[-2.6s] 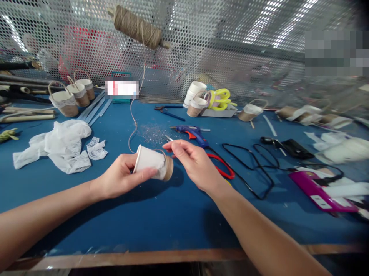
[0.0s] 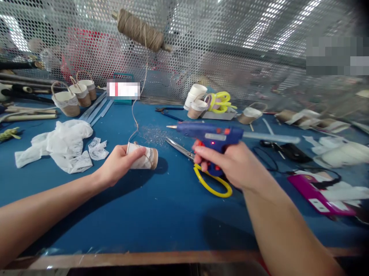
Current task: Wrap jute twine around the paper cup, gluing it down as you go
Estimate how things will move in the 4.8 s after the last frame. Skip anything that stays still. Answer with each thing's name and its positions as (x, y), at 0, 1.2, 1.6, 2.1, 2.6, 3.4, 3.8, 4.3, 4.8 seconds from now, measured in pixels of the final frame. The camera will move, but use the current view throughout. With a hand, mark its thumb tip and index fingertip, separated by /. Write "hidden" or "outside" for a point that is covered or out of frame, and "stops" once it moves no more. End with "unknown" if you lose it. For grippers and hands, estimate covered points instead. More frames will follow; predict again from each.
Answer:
blue hot glue gun: (212, 138) (194, 161) (193, 161) (193, 163) (192, 164) (189, 167) (191, 166) stops
left hand: (150, 148)/(148, 158) (149, 149)/(150, 160) (150, 149)/(151, 158) (149, 146)/(151, 154) (149, 145)/(152, 153) (147, 141)/(147, 151) stops
right hand: (196, 148)/(196, 150) (181, 169)/(188, 181) (183, 173)/(185, 183) (185, 172)/(187, 182) (183, 170)/(189, 179) (196, 174)/(178, 174) stops

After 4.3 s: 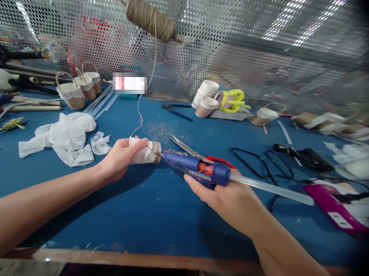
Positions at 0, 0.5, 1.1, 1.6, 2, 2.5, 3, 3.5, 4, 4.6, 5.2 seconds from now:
left hand: (150, 139)/(151, 150) (150, 138)/(151, 150) (148, 138)/(150, 150) (147, 140)/(150, 153) (149, 138)/(151, 149) (151, 141)/(150, 152) (151, 141)/(152, 153) (153, 143)/(152, 154) (152, 142)/(152, 155) (151, 145)/(153, 154) (152, 148)/(154, 156)
right hand: (203, 179)/(184, 177) (205, 178)/(183, 177) (192, 171)/(187, 176) (194, 170)/(188, 181) (193, 171)/(188, 179) (203, 177)/(184, 176) (196, 172)/(187, 181) (196, 172)/(187, 178) (196, 171)/(188, 181) (197, 170)/(190, 176) (196, 175)/(188, 175)

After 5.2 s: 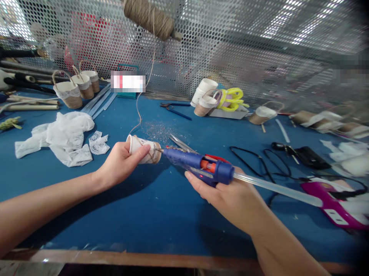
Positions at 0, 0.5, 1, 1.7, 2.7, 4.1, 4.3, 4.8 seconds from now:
blue hot glue gun: (201, 165) (201, 162) (204, 163) (203, 163) (195, 170) (204, 163) stops
left hand: (150, 147)/(152, 155) (150, 153)/(149, 163) (151, 154)/(146, 166) (151, 152)/(151, 160) (148, 141)/(147, 152) (150, 153)/(147, 163) (152, 157)/(146, 168) (150, 154)/(148, 163)
right hand: (195, 174)/(187, 174) (197, 174)/(184, 176) (196, 174)/(190, 183) (196, 174)/(191, 183) (194, 173)/(185, 180) (197, 175)/(190, 183) (197, 174)/(191, 182) (194, 176)/(196, 189)

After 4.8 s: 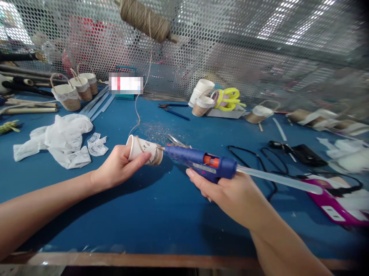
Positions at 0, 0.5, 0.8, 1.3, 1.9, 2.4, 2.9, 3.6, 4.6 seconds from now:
white paper cup with twine-wrapped base: (145, 151) (144, 150) (144, 151) (145, 154) (155, 175) (154, 174) (154, 175) (156, 178) (157, 178)
blue hot glue gun: (204, 163) (216, 150) (216, 121) (198, 130) stops
jute twine strand: (138, 117) (137, 116) (137, 114) (135, 113) (138, 122) (160, 121) (160, 121) (160, 122) (157, 124)
left hand: (148, 155)/(147, 164) (147, 148)/(148, 158) (149, 148)/(150, 158) (149, 153)/(151, 162) (160, 187)/(152, 197) (161, 165)/(160, 176) (163, 167)/(161, 178) (165, 172)/(164, 183) (162, 176)/(168, 184)
right hand: (192, 176)/(194, 189) (197, 160)/(193, 161) (204, 126)/(206, 131) (193, 129)/(195, 128) (148, 150)/(139, 157) (178, 139)/(176, 144) (179, 138)/(177, 143) (172, 140)/(173, 145) (168, 148)/(168, 154)

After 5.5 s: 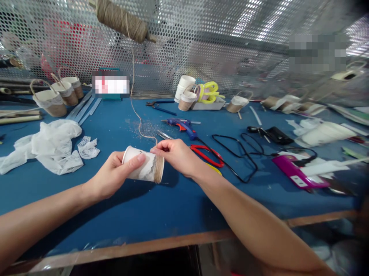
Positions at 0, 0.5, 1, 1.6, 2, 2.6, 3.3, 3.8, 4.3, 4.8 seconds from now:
white paper cup with twine-wrapped base: (144, 165) (135, 153) (135, 153) (140, 152) (136, 153) (139, 151) (139, 152) (143, 158) (144, 164) (144, 166)
left hand: (149, 155)/(148, 167) (137, 139)/(142, 147) (138, 140)/(144, 145) (143, 153)/(148, 161) (141, 142)/(145, 146) (143, 155)/(148, 153) (147, 154)/(147, 150) (152, 169)/(148, 159) (154, 170)/(150, 167) (152, 160)/(150, 163)
right hand: (149, 149)/(152, 155) (153, 144)/(156, 152) (149, 153)/(151, 152) (155, 142)/(157, 150) (152, 151)/(157, 156) (152, 155)/(158, 155) (154, 149)/(159, 150) (150, 152)/(141, 149) (143, 158)/(137, 152) (145, 150)/(136, 153)

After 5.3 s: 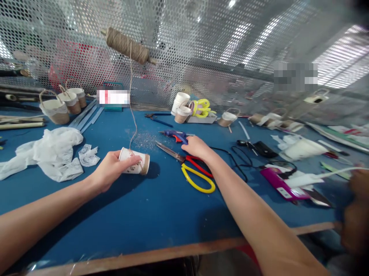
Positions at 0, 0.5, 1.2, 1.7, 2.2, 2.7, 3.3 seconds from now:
blue hot glue gun: (180, 137) (186, 134) (172, 158) (171, 160) stops
right hand: (179, 135)/(179, 133) (178, 144)/(180, 145) (176, 165)/(167, 169) (179, 164)/(170, 170) (178, 168)/(170, 171) (179, 167)/(171, 173) (180, 168)/(172, 173)

